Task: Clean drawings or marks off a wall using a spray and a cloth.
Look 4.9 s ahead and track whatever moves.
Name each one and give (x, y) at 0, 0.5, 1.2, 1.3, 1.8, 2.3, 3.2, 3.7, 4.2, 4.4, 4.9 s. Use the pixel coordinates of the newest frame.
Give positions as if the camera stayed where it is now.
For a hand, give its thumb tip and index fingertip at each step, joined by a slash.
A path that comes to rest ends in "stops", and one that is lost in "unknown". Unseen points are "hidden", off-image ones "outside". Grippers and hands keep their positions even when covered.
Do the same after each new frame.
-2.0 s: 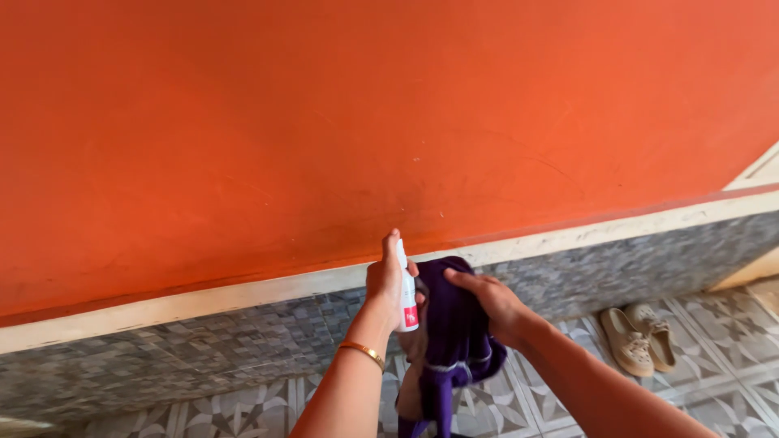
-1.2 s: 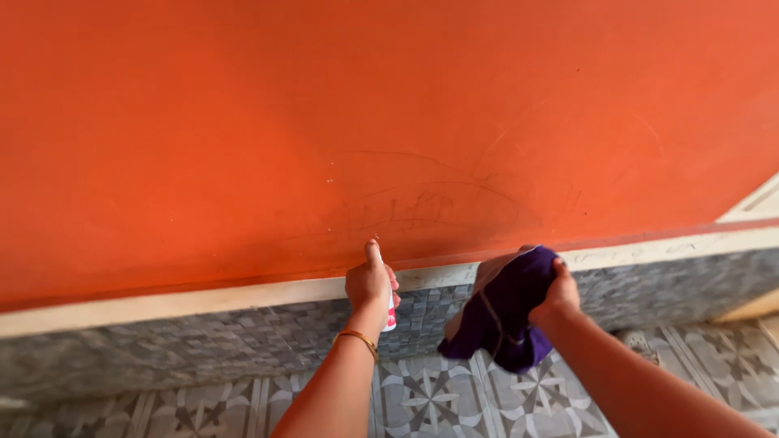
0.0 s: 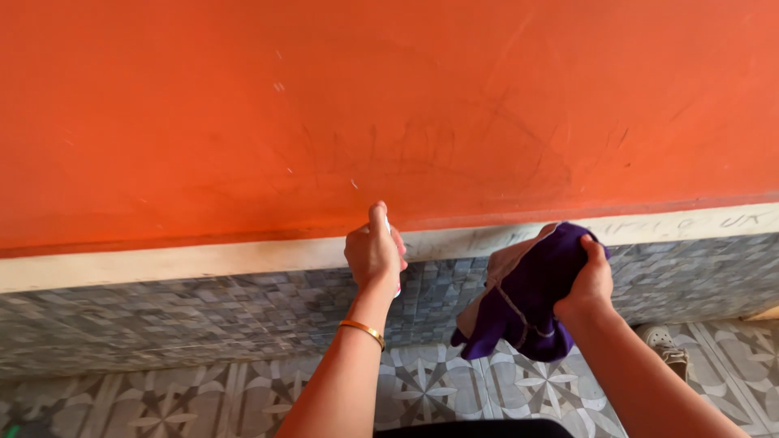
white spray bottle with pink label: (393, 258) (412, 257) (457, 276) (462, 277) (433, 260) (358, 268) (307, 264) (326, 263) (325, 275) (322, 274) (302, 283)
purple cloth: (526, 292) (539, 318) (542, 337) (548, 338) (582, 292) (535, 288) (365, 320) (522, 299) (473, 299) (434, 312) (362, 318)
left hand: (376, 202)/(395, 246) (403, 214)/(418, 270) (455, 232)/(463, 284) (459, 232)/(469, 286) (423, 217)/(442, 273) (330, 225)/(361, 274) (262, 229)/(310, 260) (289, 224)/(328, 266) (291, 239)/(327, 276) (290, 242)/(329, 278) (262, 254)/(306, 282)
right hand: (585, 237)/(562, 234) (591, 261)/(570, 259) (593, 278)/(573, 276) (600, 278)/(579, 277) (587, 214)/(610, 208) (477, 251)/(475, 227) (330, 273)/(316, 246) (533, 256)/(520, 235) (478, 253)/(470, 233) (422, 261)/(412, 238) (323, 273)/(311, 253)

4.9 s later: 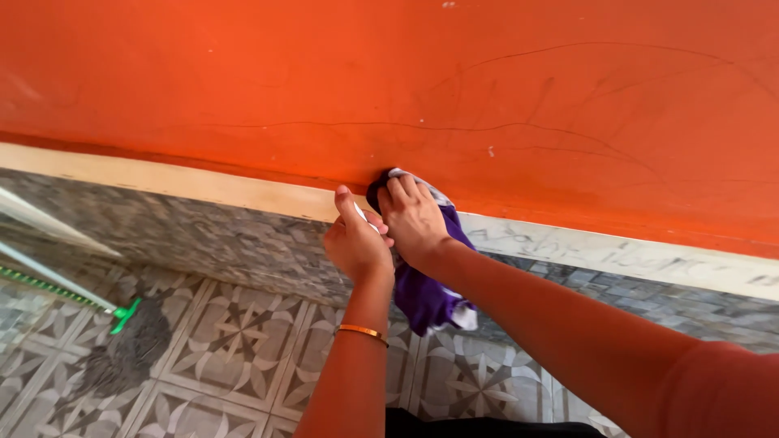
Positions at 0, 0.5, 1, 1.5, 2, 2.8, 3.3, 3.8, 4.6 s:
white spray bottle with pink label: (370, 225) (383, 216) (438, 215) (430, 218) (425, 219) (373, 212) (481, 246) (613, 303) (599, 315)
purple cloth: (421, 277) (427, 277) (546, 280) (646, 297) (554, 286) (420, 268) (590, 291) (658, 328) (689, 365)
left hand: (337, 187)/(374, 226) (355, 178)/(389, 219) (419, 171)/(443, 223) (412, 170)/(436, 223) (410, 172)/(432, 223) (353, 169)/(382, 215) (486, 173)/(516, 213) (665, 216)/(633, 269) (610, 223)/(609, 279)
right hand: (390, 223)/(383, 200) (413, 225)/(409, 204) (567, 250)/(554, 220) (659, 243)/(653, 224) (567, 236)/(562, 209) (422, 224)/(412, 199) (644, 266)/(620, 254) (717, 249)/(659, 250) (764, 278)/(669, 292)

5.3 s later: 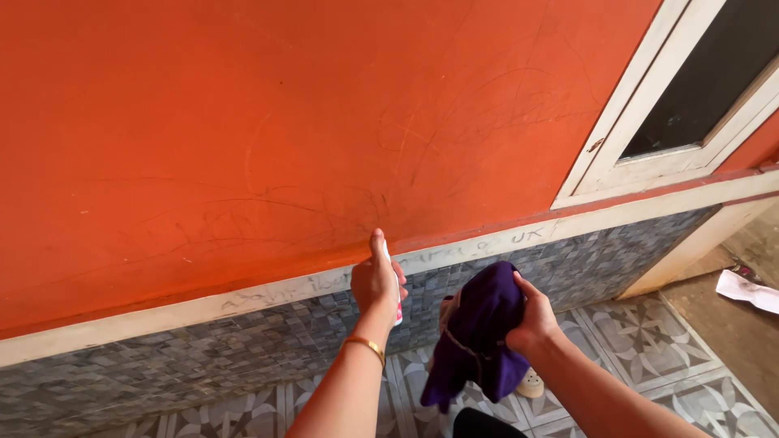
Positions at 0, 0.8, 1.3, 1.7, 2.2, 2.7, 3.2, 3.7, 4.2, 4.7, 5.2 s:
white spray bottle with pink label: (394, 285) (390, 272) (392, 279) (408, 275) (430, 265) (487, 259) (534, 251) (536, 244) (491, 253) (469, 259) (433, 266)
purple cloth: (480, 331) (502, 316) (480, 318) (496, 298) (524, 269) (573, 270) (602, 280) (587, 282) (581, 270) (540, 278) (517, 285)
left hand: (373, 229)/(395, 281) (365, 233)/(391, 268) (375, 246)/(393, 277) (395, 247)/(412, 280) (419, 239)/(434, 271) (482, 229)/(492, 269) (531, 220)/(539, 258) (532, 215)/(540, 254) (482, 225)/(497, 262) (457, 230)/(475, 264) (419, 239)/(438, 270)
right hand: (514, 272)/(489, 274) (520, 261)/(498, 270) (507, 272)/(487, 272) (521, 254)/(500, 253) (554, 221)/(537, 216) (617, 226)/(599, 219) (649, 234)/(630, 228) (606, 231)/(598, 227) (545, 229)/(547, 226) (540, 243)/(537, 227) (528, 236)/(531, 226)

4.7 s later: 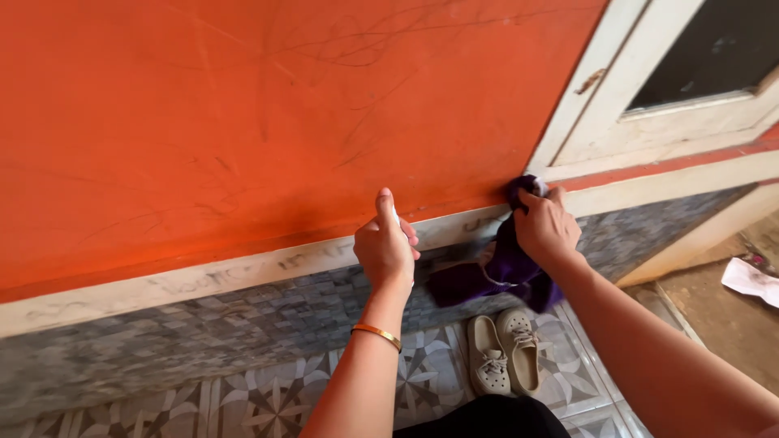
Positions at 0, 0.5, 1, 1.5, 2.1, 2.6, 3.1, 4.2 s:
white spray bottle with pink label: (399, 232) (345, 242) (334, 242) (318, 240) (287, 257) (268, 253) (237, 273) (131, 304)
purple cloth: (511, 262) (484, 269) (423, 298) (446, 278) (440, 280) (328, 292) (466, 252) (289, 290)
left hand: (381, 189)/(409, 239) (322, 201)/(354, 247) (306, 197)/(344, 244) (290, 196)/(329, 245) (253, 213)/(292, 259) (234, 214)/(277, 254) (194, 231)/(242, 270) (69, 274)/(140, 297)
right hand: (513, 215)/(512, 193) (501, 205)/(507, 193) (408, 239)/(415, 216) (415, 229)/(418, 207) (435, 219)/(441, 210) (307, 256)/(304, 237) (392, 227)/(396, 215) (247, 247)/(242, 233)

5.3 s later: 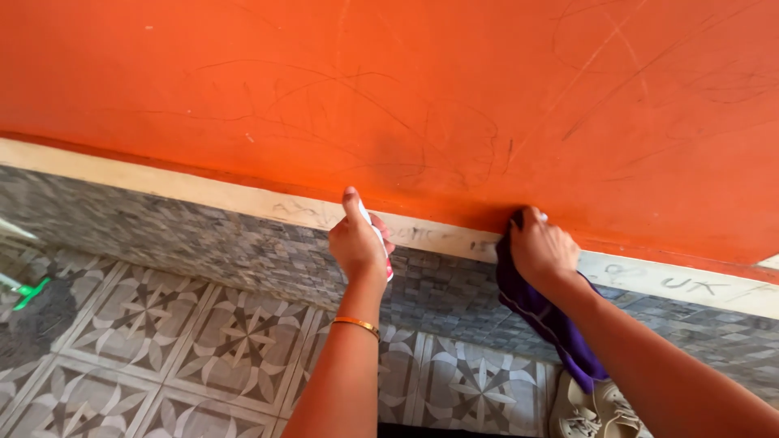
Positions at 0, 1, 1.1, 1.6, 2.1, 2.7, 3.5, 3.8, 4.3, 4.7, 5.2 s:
white spray bottle with pink label: (375, 232) (354, 234) (371, 235) (471, 248) (569, 270) (690, 285) (775, 314) (756, 336) outside outside outside
purple cloth: (540, 304) (415, 278) (448, 285) (604, 332) (697, 349) (750, 331) outside outside outside outside outside
left hand: (345, 189)/(379, 228) (325, 190)/(361, 231) (346, 188)/(377, 231) (454, 197)/(473, 251) (555, 213)/(569, 271) (700, 202)/(710, 248) outside outside/(773, 305) outside outside outside
right hand: (510, 221)/(526, 218) (405, 219)/(406, 210) (439, 228)/(442, 218) (611, 271)/(619, 258) (742, 283)/(751, 277) outside outside outside outside outside outside

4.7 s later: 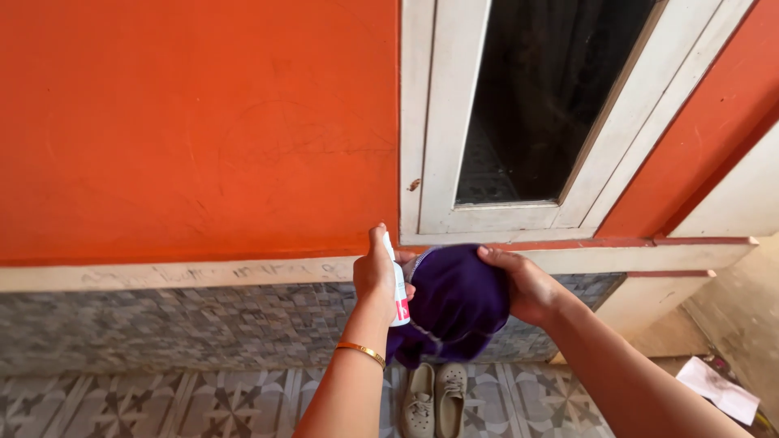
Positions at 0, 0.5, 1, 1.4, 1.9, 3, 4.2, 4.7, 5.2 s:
white spray bottle with pink label: (398, 285) (456, 301) (440, 286) (446, 289) (441, 277) (426, 278) (515, 271) (552, 265) (575, 265)
purple cloth: (453, 302) (495, 317) (492, 309) (492, 296) (477, 298) (525, 305) (594, 318) (621, 325) (626, 328)
left hand: (380, 224)/(410, 262) (445, 240)/(465, 274) (424, 223)/(441, 259) (437, 230)/(448, 268) (434, 217)/(457, 256) (411, 224)/(429, 267) (507, 225)/(518, 261) (541, 219)/(554, 260) (566, 218)/(576, 258)
right hand: (480, 247)/(458, 258) (498, 233)/(472, 247) (512, 248)/(494, 267) (527, 213)/(476, 228) (506, 246)/(487, 246) (565, 262)/(550, 266) (639, 276)/(622, 276) (660, 281)/(639, 279) (669, 286)/(644, 284)

